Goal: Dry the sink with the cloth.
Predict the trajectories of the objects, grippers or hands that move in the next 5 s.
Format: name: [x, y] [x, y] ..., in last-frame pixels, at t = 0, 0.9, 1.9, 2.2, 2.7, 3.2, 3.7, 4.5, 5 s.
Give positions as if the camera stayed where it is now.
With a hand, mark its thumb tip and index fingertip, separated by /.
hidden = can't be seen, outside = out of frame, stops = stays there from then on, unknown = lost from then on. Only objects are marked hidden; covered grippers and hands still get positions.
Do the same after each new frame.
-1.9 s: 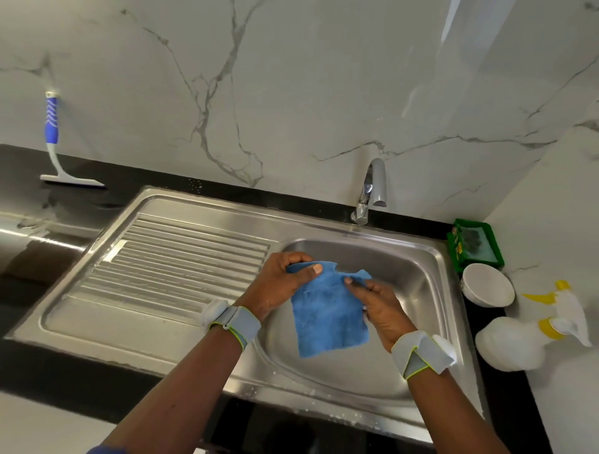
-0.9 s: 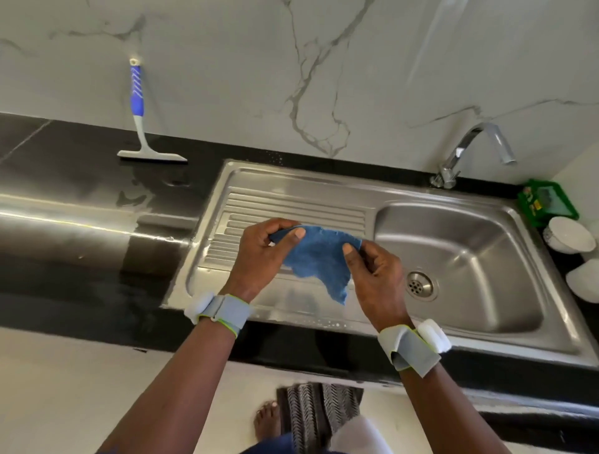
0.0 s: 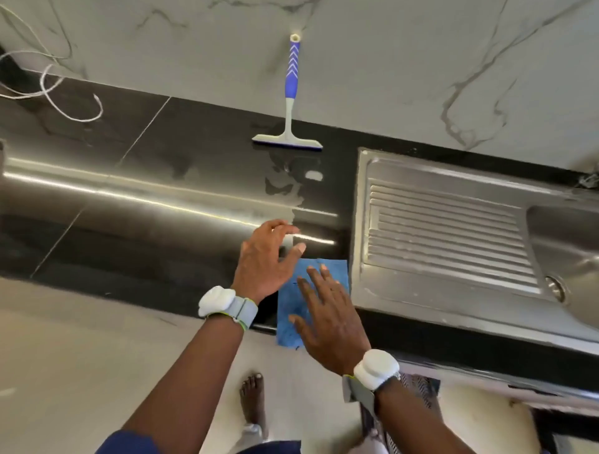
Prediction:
blue cloth: [305, 298] [294, 264] [247, 162] [251, 143] [331, 144] [333, 172] [348, 146] [353, 146] [353, 147]
blue and white squeegee: [290, 95] [290, 95] [260, 51] [268, 55] [271, 62] [268, 76] [264, 75] [267, 81] [269, 86]
left hand: [299, 244]/[295, 232] [271, 163]/[263, 147] [265, 56]/[268, 57] [273, 59]/[276, 59] [275, 64]/[279, 66] [272, 76]/[276, 81] [262, 69]/[251, 64] [262, 89]/[266, 62] [263, 88]/[268, 66]
right hand: [295, 310]/[305, 277] [278, 275]/[281, 251] [233, 166]/[230, 150] [233, 136]/[236, 129] [319, 139]/[333, 128] [320, 171]/[331, 156] [334, 139]/[347, 129] [339, 141]/[355, 130] [338, 142]/[355, 131]

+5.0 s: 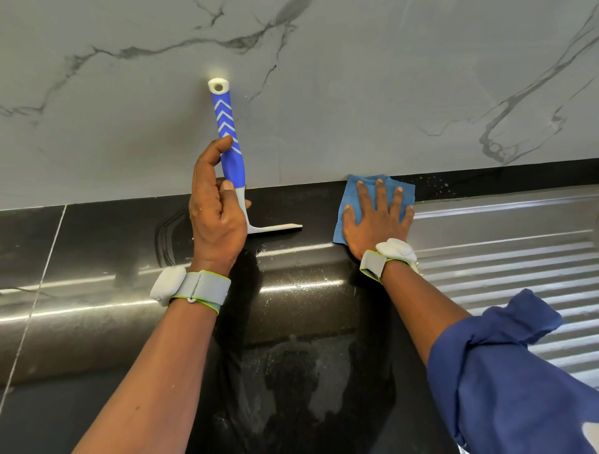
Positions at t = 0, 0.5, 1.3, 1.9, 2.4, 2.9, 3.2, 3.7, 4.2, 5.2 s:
blue cloth: [373, 209] [373, 209] outside outside outside outside outside outside [405, 251] [512, 188]
left hand: [227, 182]/[224, 145] [221, 170]/[186, 143] [328, 279]/[318, 252] [423, 324]/[418, 301] [521, 409]/[514, 380] [467, 353]/[456, 331] [401, 312]/[381, 294] [411, 313]/[382, 294] [381, 241]/[359, 233] [388, 237]/[359, 229]
right hand: [351, 208]/[366, 183] [351, 208]/[366, 182] outside/[399, 402] outside outside outside outside/[449, 431] outside/[455, 427] [389, 267]/[378, 239] [492, 194]/[511, 183]

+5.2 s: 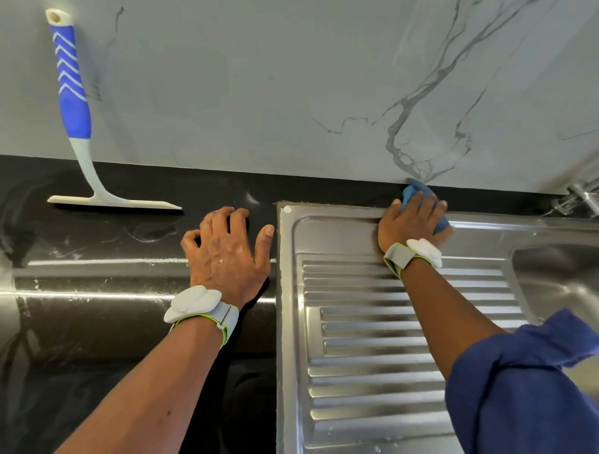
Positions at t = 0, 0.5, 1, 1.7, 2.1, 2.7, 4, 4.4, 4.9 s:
blue cloth: [423, 203] [412, 227] [337, 223] [296, 232] [294, 201] [300, 235] [481, 236] [343, 278] [324, 247]
left hand: [264, 227]/[244, 219] [271, 227]/[247, 220] [279, 231]/[261, 220] [275, 231]/[260, 212] [270, 228]/[257, 209] [270, 226]/[258, 210] [287, 232]/[272, 221] stops
right hand: [402, 206]/[425, 199] [383, 235]/[412, 223] [314, 239]/[329, 217] [288, 250]/[288, 231] [296, 223]/[298, 198] [283, 257]/[296, 229] [489, 245]/[481, 252] [397, 259]/[398, 244] [302, 274]/[300, 241]

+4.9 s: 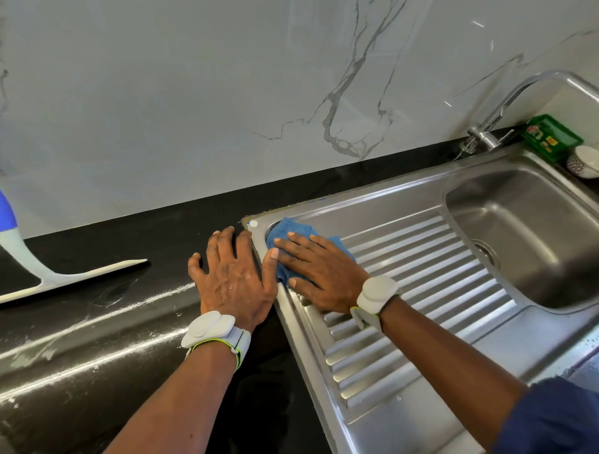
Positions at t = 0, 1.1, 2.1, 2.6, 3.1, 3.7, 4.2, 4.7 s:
blue cloth: [301, 248] [398, 219] [362, 227] [263, 204] [312, 198] [450, 168] [470, 157] [490, 145]
left hand: [269, 250]/[246, 238] [271, 249]/[244, 237] [267, 247]/[241, 237] [258, 252]/[239, 237] [263, 248]/[241, 239] [421, 192]/[393, 190] [473, 163]/[448, 165] [475, 155]/[458, 161]
right hand: [291, 279]/[277, 249] [379, 225]/[395, 207] [348, 231]/[340, 212] [247, 212]/[241, 202] [312, 203]/[297, 181] [455, 164]/[451, 152] [537, 142]/[538, 128] [486, 156]/[475, 149]

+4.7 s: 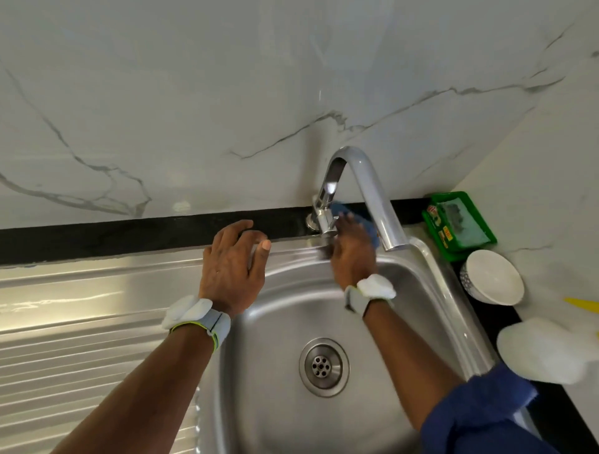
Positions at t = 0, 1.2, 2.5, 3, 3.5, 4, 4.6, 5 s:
blue cloth: [354, 223] [357, 371] [358, 347] [346, 350] [334, 352] [331, 387] outside outside
left hand: [264, 244]/[265, 243] [352, 381]/[351, 324] [351, 369]/[351, 319] [347, 315]/[343, 365] [321, 330]/[323, 349] [322, 369]/[327, 370] [328, 416]/[328, 408] [221, 396]/[227, 402]
right hand: [339, 238]/[340, 223] [360, 346]/[338, 358] [347, 327]/[357, 356] [382, 311]/[379, 364] [336, 319]/[334, 342] [340, 371]/[335, 361] [351, 419]/[339, 416] [308, 410]/[308, 417]

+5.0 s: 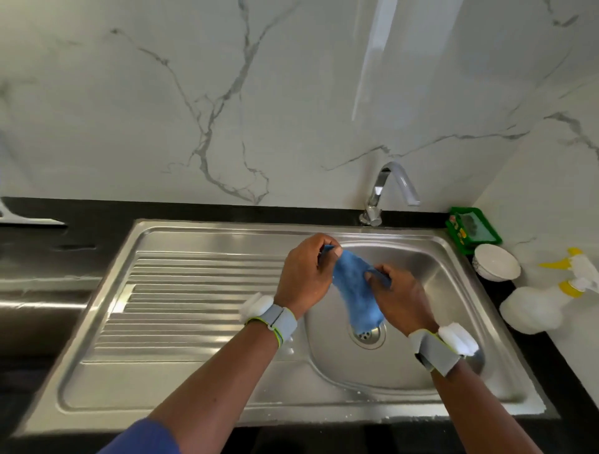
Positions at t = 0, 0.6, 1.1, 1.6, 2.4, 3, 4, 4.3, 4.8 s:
blue cloth: [358, 288] [275, 259] [279, 255] [259, 259] [238, 234] [158, 248] [277, 253] [227, 267] [235, 266]
left hand: [329, 248]/[331, 251] [234, 225]/[234, 223] [187, 228]/[189, 226] [140, 226]/[137, 220] [134, 221]/[129, 220] [119, 216]/[120, 218] [132, 218]/[132, 226] [132, 216]/[132, 226] [139, 219]/[139, 231]
right hand: [365, 274]/[364, 281] [295, 236]/[301, 223] [263, 244]/[297, 239] [257, 243]/[269, 235] [228, 241]/[243, 223] [130, 262]/[146, 243] [262, 247]/[290, 243] [207, 263]/[235, 250] [218, 254]/[245, 247]

